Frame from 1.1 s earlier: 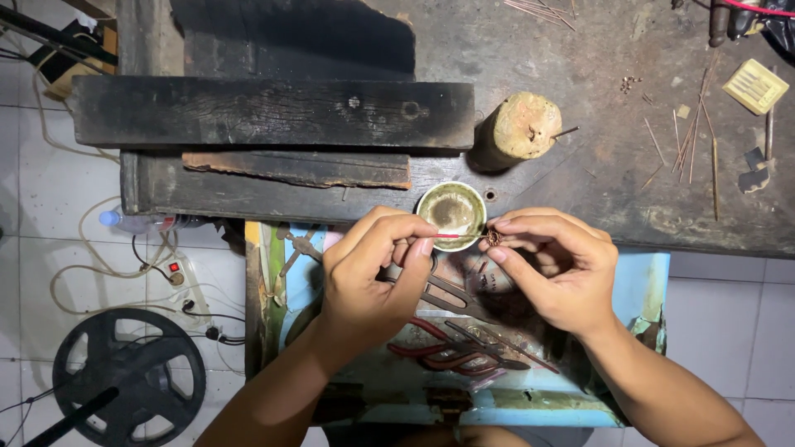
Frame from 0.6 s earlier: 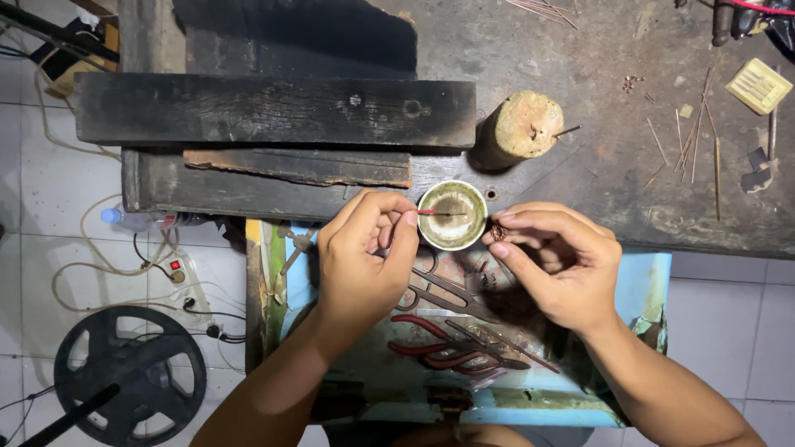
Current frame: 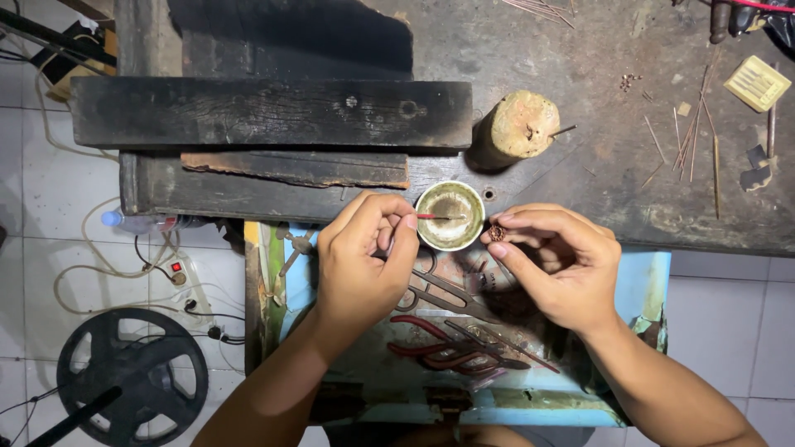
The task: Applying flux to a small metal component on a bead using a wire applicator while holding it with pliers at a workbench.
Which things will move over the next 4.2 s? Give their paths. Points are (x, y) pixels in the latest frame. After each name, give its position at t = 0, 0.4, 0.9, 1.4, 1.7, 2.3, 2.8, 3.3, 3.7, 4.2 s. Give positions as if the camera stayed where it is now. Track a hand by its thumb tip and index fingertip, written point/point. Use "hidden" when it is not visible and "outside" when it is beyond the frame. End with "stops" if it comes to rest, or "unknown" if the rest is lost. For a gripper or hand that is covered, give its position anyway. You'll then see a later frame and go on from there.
red-handled wire applicator: (432, 217) (433, 220) (447, 237) (451, 236) (452, 235) (453, 237) (446, 235) (427, 216) stops
small copper bead: (497, 232) (495, 233) (495, 234) (493, 236) (492, 237) (493, 236) (493, 235) (494, 245) (489, 265) (389, 169)
left hand: (406, 216)/(412, 220) (405, 218)/(411, 222) (419, 234)/(428, 234) (424, 233)/(432, 234) (423, 231)/(432, 233) (422, 233)/(434, 234) (416, 232)/(427, 233) (451, 261)/(456, 231) (491, 288)/(506, 261) (398, 172)/(402, 162)
right hand: (492, 244)/(505, 226) (494, 244)/(503, 226) (495, 246)/(504, 228) (489, 248)/(499, 230) (490, 249)/(499, 229) (489, 248)/(499, 229) (494, 247)/(501, 227) (504, 259)/(511, 221) (495, 272)/(505, 218) (491, 266)/(504, 208)

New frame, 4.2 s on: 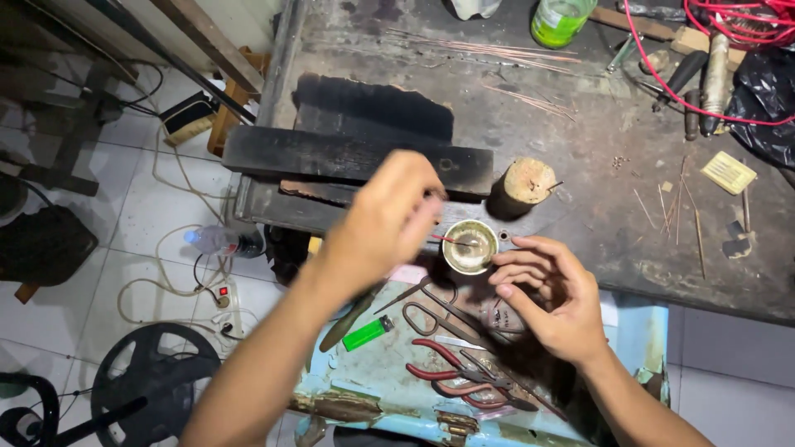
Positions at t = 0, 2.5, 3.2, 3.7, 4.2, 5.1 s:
red-handled wire applicator: (448, 240) (600, 140) (594, 97) stops
small copper bead: (430, 195) (408, 153) stops
small round flux cup: (470, 246) (621, 155) (610, 108) stops
light blue tool drawer: (478, 358) (467, 338) (481, 297) stops
left hand: (436, 195)/(440, 190) (399, 374)/(387, 380) (178, 273)/(138, 260) unknown
right hand: (502, 287)/(514, 240) (597, 178)/(650, 132) (661, 126)/(705, 97) (601, 267)/(614, 257) (529, 306)/(534, 292) (496, 317)/(491, 293)

